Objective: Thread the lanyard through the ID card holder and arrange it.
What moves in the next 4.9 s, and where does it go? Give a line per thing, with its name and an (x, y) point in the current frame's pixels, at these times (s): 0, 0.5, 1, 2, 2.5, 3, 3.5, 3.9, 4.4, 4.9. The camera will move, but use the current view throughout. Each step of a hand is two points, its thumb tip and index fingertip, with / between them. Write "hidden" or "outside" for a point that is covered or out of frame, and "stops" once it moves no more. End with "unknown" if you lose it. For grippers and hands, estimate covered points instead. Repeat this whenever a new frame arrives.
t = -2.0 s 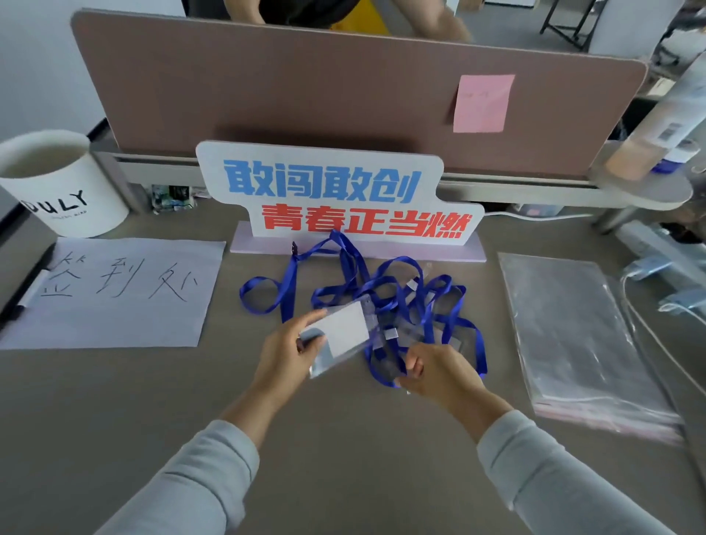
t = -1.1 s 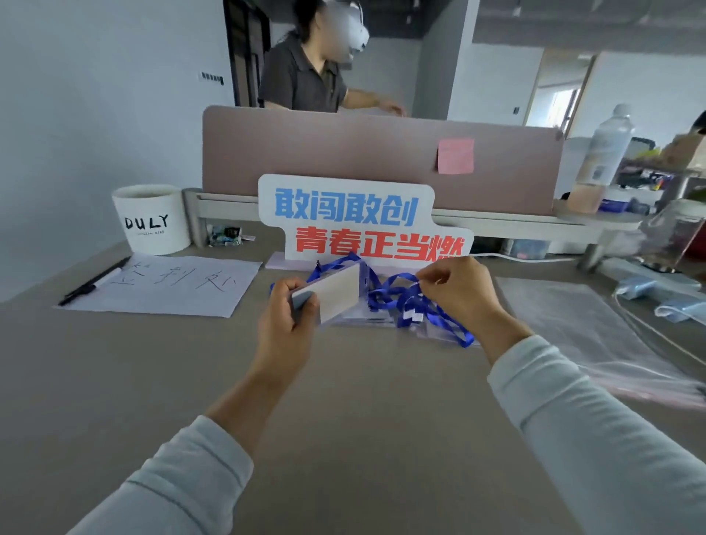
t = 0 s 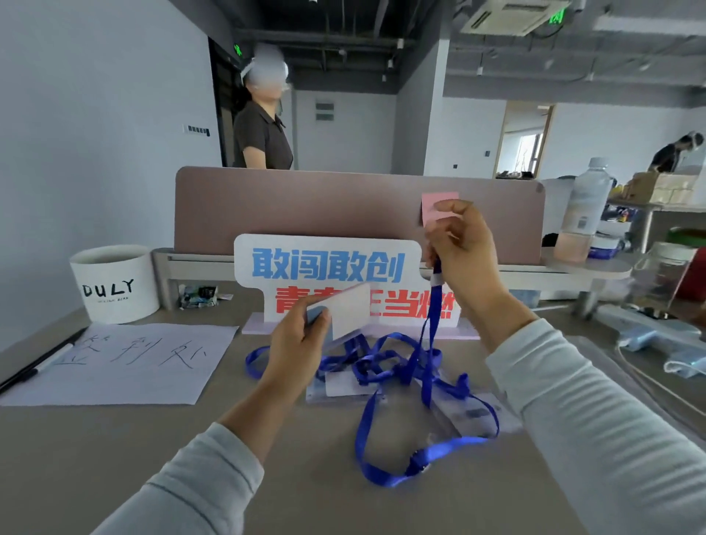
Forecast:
clear ID card holder with white and gray-blue card: (340, 313) (327, 348) (312, 369) (309, 369) (286, 346) (326, 438) (305, 358) (291, 324) (330, 347) (330, 373)
blue lanyard: (430, 336) (368, 410) (392, 369) (391, 375) (357, 370) (362, 392) (340, 344) (311, 339) (326, 350) (326, 366)
blue lanyard with black buckle: (408, 452) (385, 455) (367, 449) stops
left hand: (324, 306)/(327, 301) (306, 346)/(313, 341) (306, 360)/(307, 353) (315, 369)/(309, 358) (277, 339)/(269, 337) (334, 417)/(319, 397) (297, 340)/(292, 348) (279, 314)/(274, 310) (318, 329)/(327, 315) (324, 354)/(332, 341)
right hand: (435, 225)/(435, 213) (359, 340)/(367, 334) (341, 373)/(335, 361) (316, 377)/(329, 376) (317, 386)/(322, 376) (354, 385)/(346, 386) (333, 348)/(341, 356) (330, 367)/(329, 387) (370, 350)/(351, 344) (380, 322)/(373, 312)

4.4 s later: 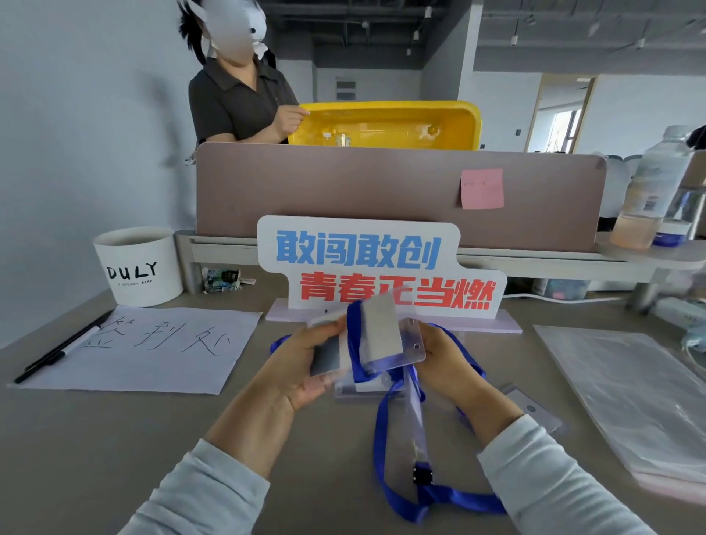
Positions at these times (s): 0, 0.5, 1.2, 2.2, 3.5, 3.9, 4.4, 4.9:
clear ID card holder with white and gray-blue card: (364, 341) (364, 370) (355, 376) (335, 375) (403, 361) (481, 373) (694, 416) outside
blue lanyard: (359, 344) (358, 362) (349, 367) (341, 355) (411, 357) (490, 362) outside outside
left hand: (350, 320)/(359, 306) (358, 350)/(365, 334) (351, 353)/(354, 338) (331, 350)/(305, 360) (393, 349)/(389, 342) (465, 353)/(463, 354) (610, 402)/(602, 386) (704, 458)/(681, 450)
right hand: (406, 344)/(384, 337) (418, 314)/(410, 302) (409, 329)/(396, 314) (396, 321)/(388, 312) (434, 373)/(419, 352) (519, 368)/(501, 355) outside outside

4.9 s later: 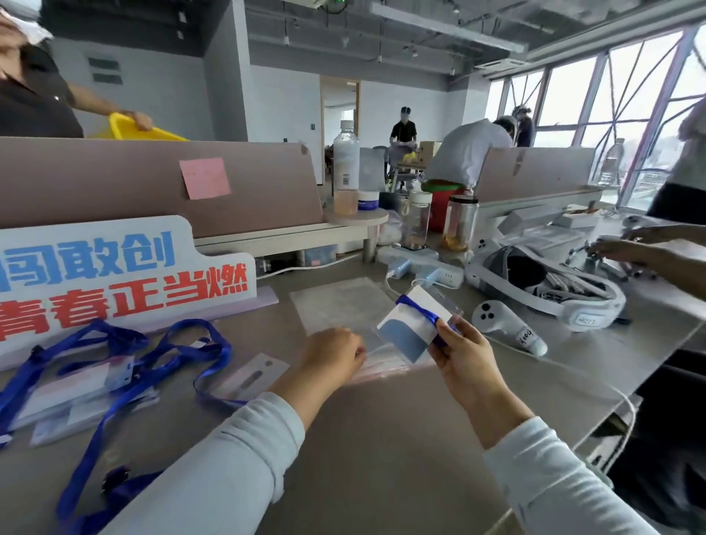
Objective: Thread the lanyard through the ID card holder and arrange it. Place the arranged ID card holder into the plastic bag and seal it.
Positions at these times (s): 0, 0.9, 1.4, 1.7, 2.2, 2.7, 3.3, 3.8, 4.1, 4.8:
clear ID card holder with white and gray-blue card: (415, 323) (422, 329) (398, 374) (403, 347) (380, 351) (340, 351) (331, 347) hidden hidden hidden
blue lanyard: (420, 310) (426, 318) (392, 353) (404, 330) (388, 336) (343, 341) (334, 340) (328, 342) (322, 344) (317, 342)
clear zip plastic bag: (353, 325) (355, 325) (364, 327) (347, 322) (342, 321) (314, 337) (309, 341) (305, 340) stops
left hand: (364, 351)/(359, 351) (339, 338)/(356, 332) (351, 350)/(349, 293) (344, 349)/(359, 301) (373, 404)/(376, 340) (318, 409)/(339, 361) (318, 373)/(315, 370) (311, 357)/(312, 354) (306, 356)/(307, 351) (307, 353)/(303, 359)
right hand: (438, 319)/(438, 312) (440, 325)/(436, 315) (409, 349)/(403, 342) (419, 331)/(419, 329) (398, 337)/(397, 342) (345, 352)/(353, 348) (378, 341)/(371, 332) (332, 355)/(332, 360) (325, 352)/(326, 355) (328, 351)/(328, 354)

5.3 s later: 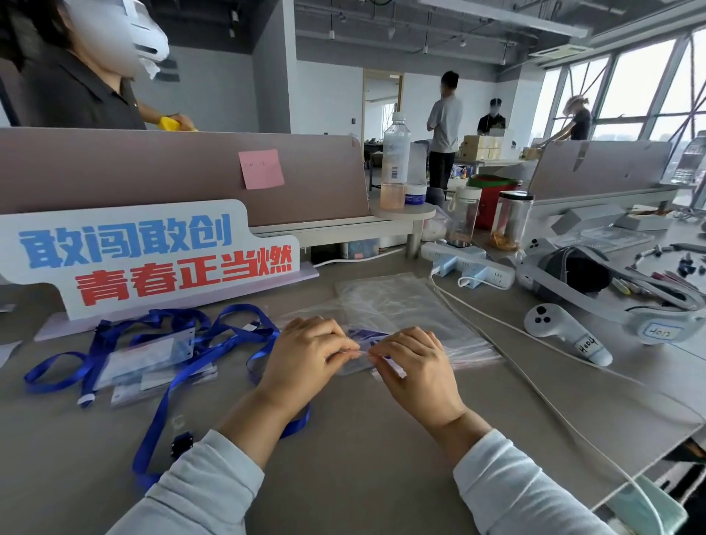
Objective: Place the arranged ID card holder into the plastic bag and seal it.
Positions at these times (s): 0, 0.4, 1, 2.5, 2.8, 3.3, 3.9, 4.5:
blue lanyard: (366, 336) (368, 337) (369, 339) (369, 343) (367, 343) (368, 356) (370, 357) (363, 356)
clear zip plastic bag: (345, 334) (347, 336) (347, 338) (350, 340) (350, 339) (354, 342) (360, 346) (361, 345)
left hand: (360, 355)/(357, 350) (362, 351)/(354, 354) (365, 351)/(362, 350) (358, 348)/(361, 348) (358, 351)/(360, 349) (362, 347)/(359, 349) (351, 343)/(349, 351) (342, 343)/(341, 340)
right hand: (373, 350)/(373, 351) (375, 348)/(376, 350) (378, 346)/(378, 348) (379, 344)/(378, 348) (379, 347)/(376, 352) (382, 345)/(379, 345) (395, 343)/(391, 344) (411, 337)/(410, 342)

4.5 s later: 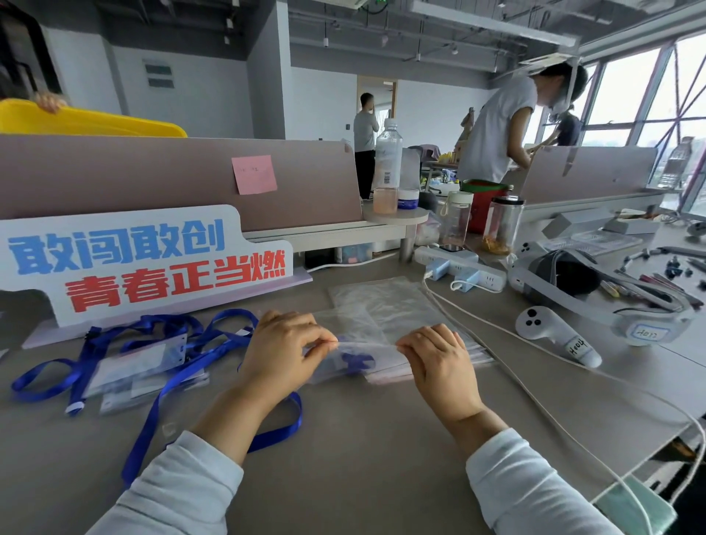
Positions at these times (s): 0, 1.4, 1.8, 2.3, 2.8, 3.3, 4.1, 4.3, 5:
clear ID card holder with white and gray-blue card: hidden hidden hidden (320, 353) (235, 416) (66, 471) outside outside outside
blue lanyard: (355, 361) (347, 362) (347, 353) (319, 344) (237, 393) (65, 448) outside outside outside
clear zip plastic bag: (353, 350) (351, 356) (350, 350) (326, 299) (217, 317) (34, 424) outside outside outside
left hand: (334, 347)/(333, 345) (314, 349)/(315, 335) (319, 333)/(310, 330) (248, 234)/(256, 242) (74, 202)/(130, 237) outside unknown
right hand: (403, 341)/(402, 346) (414, 340)/(411, 341) (418, 328)/(412, 334) (413, 219)/(407, 211) (280, 263)/(275, 278) (131, 288)/(107, 297) outside outside (42, 504)/(48, 517)

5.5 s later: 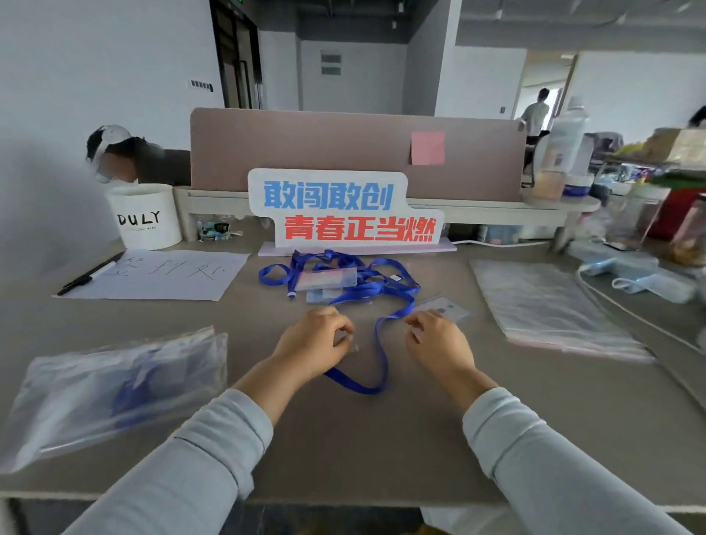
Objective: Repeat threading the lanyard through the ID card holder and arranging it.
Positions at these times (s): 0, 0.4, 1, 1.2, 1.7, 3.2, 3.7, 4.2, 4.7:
clear ID card holder with white card: (441, 311) (434, 312) (433, 340) (443, 359) (491, 457) (306, 279) (327, 265) (356, 279) (361, 287)
blue lanyard with black buckle: (370, 347) (370, 347) (370, 347) (370, 347) (370, 347) (334, 342) (366, 307) (374, 325) (370, 330)
left hand: (351, 332)/(354, 326) (376, 312)/(380, 303) (375, 315)/(380, 304) (391, 327)/(403, 320) (391, 386)/(406, 379) (286, 271)/(282, 256) (316, 251)/(313, 246) (337, 275)/(344, 257) (354, 274)/(353, 272)
right hand: (410, 327)/(407, 323) (403, 324)/(423, 308) (407, 355)/(428, 335) (416, 380)/(431, 359) (481, 523)/(462, 445) (340, 342)/(347, 339) (385, 284)/(384, 276) (379, 281)/(386, 260) (364, 284)/(368, 285)

